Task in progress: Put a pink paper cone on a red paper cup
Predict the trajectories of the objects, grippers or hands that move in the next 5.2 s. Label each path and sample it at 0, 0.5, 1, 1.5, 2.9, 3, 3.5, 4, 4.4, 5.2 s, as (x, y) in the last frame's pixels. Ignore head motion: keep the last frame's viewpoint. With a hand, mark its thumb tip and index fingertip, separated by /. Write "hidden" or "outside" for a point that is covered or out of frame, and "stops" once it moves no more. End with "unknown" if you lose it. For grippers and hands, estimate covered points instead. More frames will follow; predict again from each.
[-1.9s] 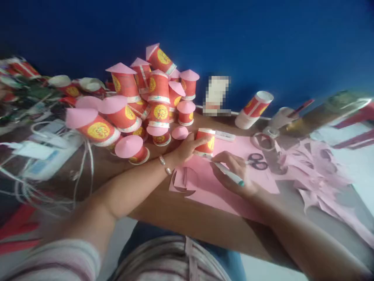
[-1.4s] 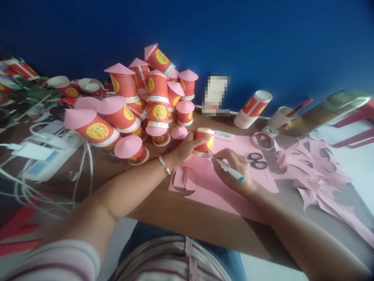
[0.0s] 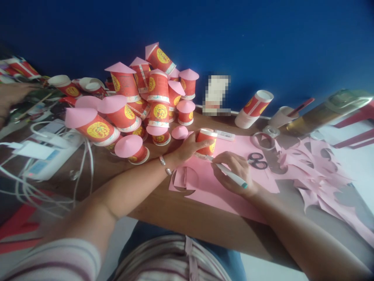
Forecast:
white marker with green end: (233, 176) (227, 179) (225, 183) (224, 183) (227, 181) stops
right hand: (214, 164)/(213, 165) (211, 167)/(209, 169) (209, 169)/(206, 169) (209, 170)/(205, 171) (210, 169)/(208, 169) (212, 166)/(210, 166) (213, 164)/(212, 165) (214, 165)/(212, 166) stops

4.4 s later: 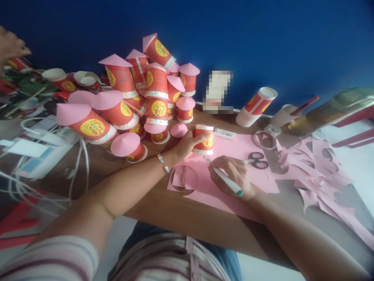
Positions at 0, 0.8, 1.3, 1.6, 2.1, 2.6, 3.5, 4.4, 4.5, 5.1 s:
white marker with green end: (228, 181) (228, 180) (227, 178) (225, 178) (225, 177) (227, 176) (229, 175) (229, 173) (229, 174) (227, 178)
left hand: (211, 134)/(209, 133) (212, 135)/(212, 135) (213, 136)/(209, 137) (214, 136)/(211, 136) (214, 137)/(211, 136) (213, 136)/(211, 136) (208, 132)/(211, 132) (207, 134)/(210, 131) (207, 134)/(211, 131) (204, 131)/(209, 125)

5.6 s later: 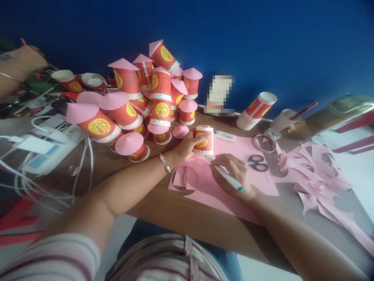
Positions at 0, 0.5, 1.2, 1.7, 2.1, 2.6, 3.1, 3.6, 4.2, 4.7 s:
left hand: (211, 135)/(211, 134) (211, 136)/(209, 136) (210, 136)/(207, 137) (206, 132)/(209, 125) (211, 135)/(212, 129) (211, 135)/(211, 131) (212, 136)/(213, 129) (212, 136)/(212, 128) (209, 135)/(210, 133) (209, 135)/(212, 130)

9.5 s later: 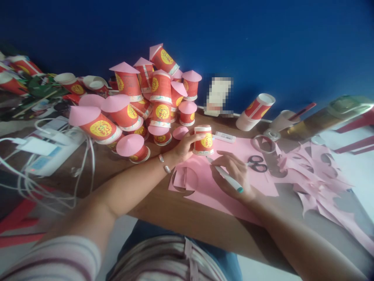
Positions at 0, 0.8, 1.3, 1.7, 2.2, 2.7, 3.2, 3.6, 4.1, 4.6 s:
left hand: (205, 134)/(210, 128) (210, 137)/(211, 136) (211, 138)/(211, 137) (210, 139)/(211, 136) (209, 137)/(209, 136) (208, 137)/(209, 138) (207, 138)/(211, 136) (206, 136)/(207, 136) (208, 135)/(212, 135) (209, 137)/(213, 133)

